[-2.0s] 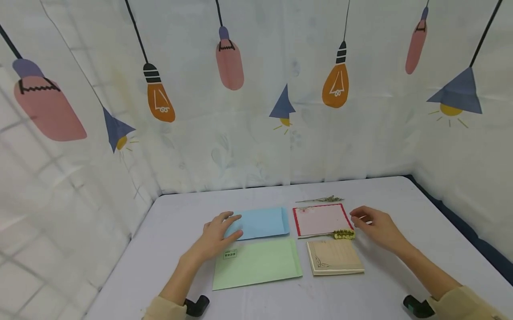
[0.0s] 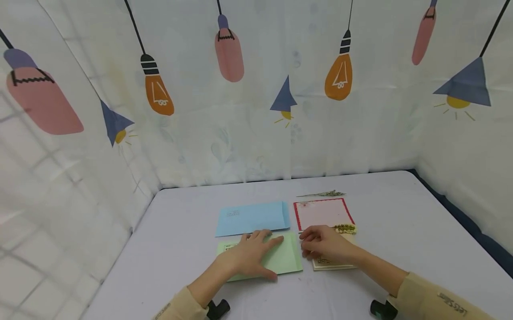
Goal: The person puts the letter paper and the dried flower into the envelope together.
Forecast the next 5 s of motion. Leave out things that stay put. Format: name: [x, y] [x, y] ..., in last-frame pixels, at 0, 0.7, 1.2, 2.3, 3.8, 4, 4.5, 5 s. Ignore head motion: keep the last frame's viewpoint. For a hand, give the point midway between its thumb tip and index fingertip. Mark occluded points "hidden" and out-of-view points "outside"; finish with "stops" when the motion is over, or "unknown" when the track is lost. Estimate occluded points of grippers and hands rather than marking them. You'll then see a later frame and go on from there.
left hand: [274, 260] [272, 261] [272, 261] [267, 261] [265, 261] stops
right hand: [294, 246] [287, 251] [283, 257] [282, 255] [332, 240] [333, 242] [333, 245] [335, 247]

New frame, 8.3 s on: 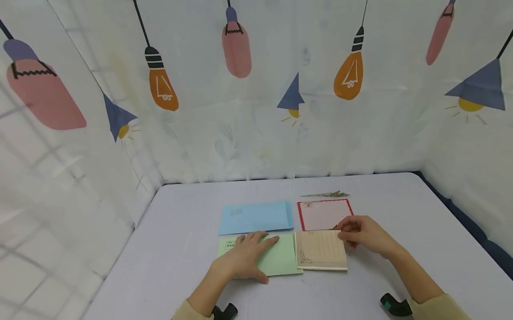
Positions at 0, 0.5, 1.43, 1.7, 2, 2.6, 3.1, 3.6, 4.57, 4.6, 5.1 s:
beige letter paper: [321, 250] [320, 253] [306, 254] [304, 253] [302, 254] [299, 255] [298, 256] hidden hidden hidden hidden
right hand: [332, 236] [330, 239] [316, 240] [312, 242] [307, 244] [296, 246] [291, 248] [289, 248] [324, 236] [326, 235] [338, 227]

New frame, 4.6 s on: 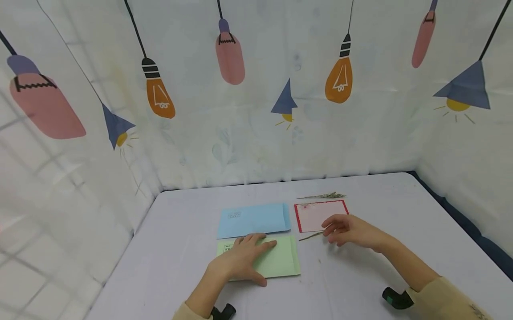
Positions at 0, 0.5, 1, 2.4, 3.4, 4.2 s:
yellow dried flower: [325, 231] [325, 231] [330, 229] [324, 227] [321, 242] [309, 247]
left hand: [265, 265] [264, 254] [264, 267] stops
right hand: [321, 235] [333, 227] [338, 225] [341, 233] [338, 246] [321, 248]

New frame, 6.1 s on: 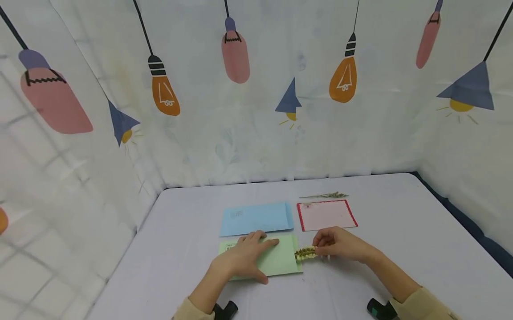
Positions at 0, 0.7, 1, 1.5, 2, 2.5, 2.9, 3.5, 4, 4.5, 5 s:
right hand: [309, 253] [310, 255] [310, 252] [309, 251] [301, 254] [301, 253] [298, 255] [298, 255] [296, 257] [292, 257] [292, 256]

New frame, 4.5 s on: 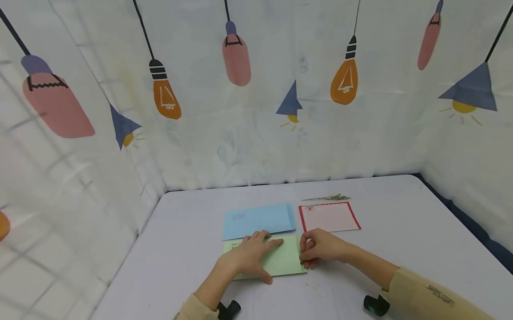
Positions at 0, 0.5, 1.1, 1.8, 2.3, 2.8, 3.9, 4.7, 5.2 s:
left hand: [272, 264] [272, 264] [273, 263] [267, 234] [264, 229] [262, 226] stops
right hand: [295, 260] [294, 259] [300, 255] [300, 231] [294, 220] [288, 220] [281, 220] stops

